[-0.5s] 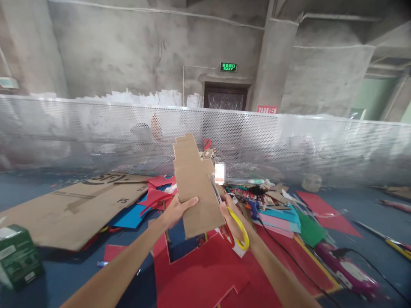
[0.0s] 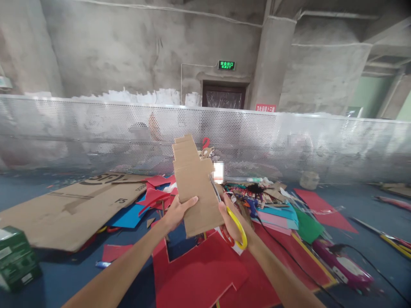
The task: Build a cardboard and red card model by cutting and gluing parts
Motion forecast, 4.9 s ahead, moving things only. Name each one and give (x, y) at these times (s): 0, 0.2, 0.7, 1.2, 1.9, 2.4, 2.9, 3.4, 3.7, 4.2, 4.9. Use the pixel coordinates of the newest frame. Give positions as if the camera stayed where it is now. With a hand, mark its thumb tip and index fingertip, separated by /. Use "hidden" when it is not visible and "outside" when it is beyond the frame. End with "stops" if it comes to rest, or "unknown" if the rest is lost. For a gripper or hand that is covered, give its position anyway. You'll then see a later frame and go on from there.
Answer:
notched brown cardboard sheet: (195, 188) (195, 187) (194, 185) (184, 180) (167, 176) (151, 185) (144, 203) stops
scissors with yellow and red handles: hidden hidden (226, 219) (232, 216) (245, 232) (241, 237) stops
narrow brown cardboard strip: hidden hidden hidden hidden (193, 237) (193, 239) (198, 202) (198, 206) (201, 201) (202, 200) (196, 193)
left hand: (197, 198)/(197, 191) (196, 198)/(197, 191) (195, 197)/(196, 191) (186, 189)/(186, 183) (164, 189)/(166, 185) (141, 181)/(141, 183) (148, 184)/(149, 184) (196, 205)/(195, 209) (193, 198)/(194, 203) (193, 203)/(197, 202) (181, 194)/(179, 194)

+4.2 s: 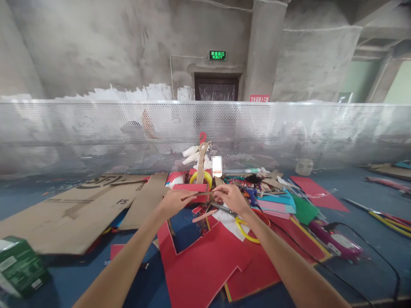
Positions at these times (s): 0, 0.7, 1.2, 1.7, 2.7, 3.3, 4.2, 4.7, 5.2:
narrow brown cardboard strip: (203, 194) (197, 188) (203, 202) (205, 219) (204, 193) (203, 198) (202, 196) stops
red box model with looped cardboard upright: (192, 190) (192, 190) (192, 188) (193, 193) (200, 197) stops
left hand: (195, 198)/(198, 196) (182, 190)/(180, 190) (181, 194)/(181, 181) (182, 198)/(183, 184) (189, 195)/(185, 190) (185, 194)/(186, 187) (189, 198)/(186, 188) stops
right hand: (215, 193)/(212, 195) (215, 189)/(217, 192) (212, 192)/(215, 194) (213, 198)/(214, 197) (222, 186)/(225, 187) (220, 190)/(221, 188) (220, 191)/(221, 189) (218, 192)/(217, 189) (219, 192)/(217, 191)

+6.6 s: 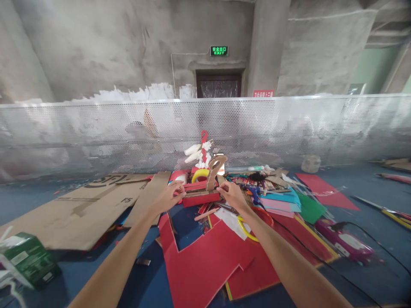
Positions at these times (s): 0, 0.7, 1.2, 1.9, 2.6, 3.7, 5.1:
scissors with yellow and red handles: (245, 223) (245, 223) (245, 223) (245, 223) (245, 223) (241, 200) (213, 207)
narrow brown cardboard strip: (201, 193) (200, 192) (193, 184) (199, 181) (200, 191) (187, 181) (179, 175)
left hand: (185, 193)/(183, 195) (187, 194)/(183, 195) (185, 187)/(186, 190) (189, 184)/(185, 188) (204, 192)/(204, 198) (197, 188)/(194, 191) (191, 184)/(187, 186)
right hand: (218, 189)/(220, 191) (216, 190)/(217, 191) (218, 188)/(216, 183) (211, 189)/(208, 186) (220, 202)/(221, 200) (238, 207)/(237, 199) (207, 206)/(209, 209)

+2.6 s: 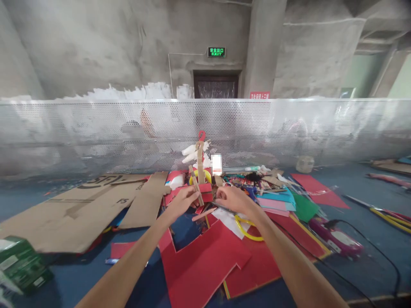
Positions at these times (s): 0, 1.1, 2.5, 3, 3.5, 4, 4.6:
scissors with yellow and red handles: (243, 222) (239, 199) (212, 207) (212, 206) (211, 208) stops
narrow brown cardboard strip: (198, 191) (185, 181) (177, 175) stops
left hand: (202, 192)/(201, 199) (195, 188)/(192, 191) (189, 184)/(185, 187) (189, 184)/(186, 186) (184, 180)/(184, 184) (185, 180)/(184, 186) (181, 178)/(182, 181)
right hand: (218, 202)/(218, 200) (236, 206)/(235, 199) (205, 206)/(206, 209) (204, 205)/(207, 210) unknown

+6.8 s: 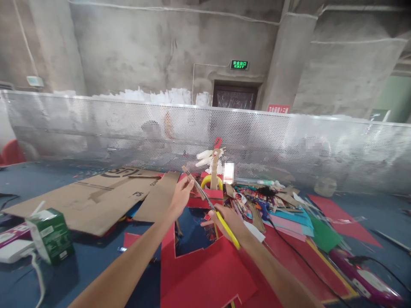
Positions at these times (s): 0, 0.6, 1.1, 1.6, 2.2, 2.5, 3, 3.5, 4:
scissors with yellow and red handles: (220, 218) (218, 219) (220, 217) (234, 223) (249, 229) (246, 233) stops
narrow brown cardboard strip: (193, 182) (192, 180) (199, 185) (203, 190) (207, 196) (215, 204) (215, 199) (213, 195) (209, 193)
left hand: (197, 181)/(195, 185) (197, 180)/(196, 186) (202, 184)/(201, 190) (206, 188)/(203, 194) (209, 193)/(208, 196) (214, 203)/(212, 205) (208, 200)/(211, 199) (202, 195)/(202, 193) (197, 191)/(196, 192)

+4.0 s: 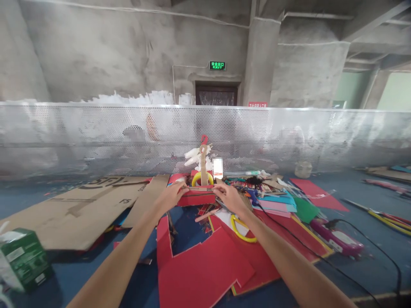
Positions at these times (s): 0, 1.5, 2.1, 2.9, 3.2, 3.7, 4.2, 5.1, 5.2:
narrow brown cardboard strip: (200, 189) (195, 196) (197, 197) (198, 197) (197, 197) (198, 197) (198, 197) (200, 191) (200, 191)
left hand: (188, 189)/(188, 191) (182, 196)/(182, 196) (181, 198)/(179, 199) (181, 199)/(181, 199) (180, 199)/(180, 199) (181, 200)/(180, 199) (181, 201)/(179, 199) (187, 191)/(185, 190) (189, 190)/(187, 190)
right hand: (215, 191)/(212, 190) (214, 195)/(215, 196) (216, 193)/(218, 196) (216, 195)/(217, 197) (215, 197)/(216, 198) (216, 196)/(216, 197) (216, 197)/(217, 199) (215, 192)/(215, 191) (214, 194)/(212, 192)

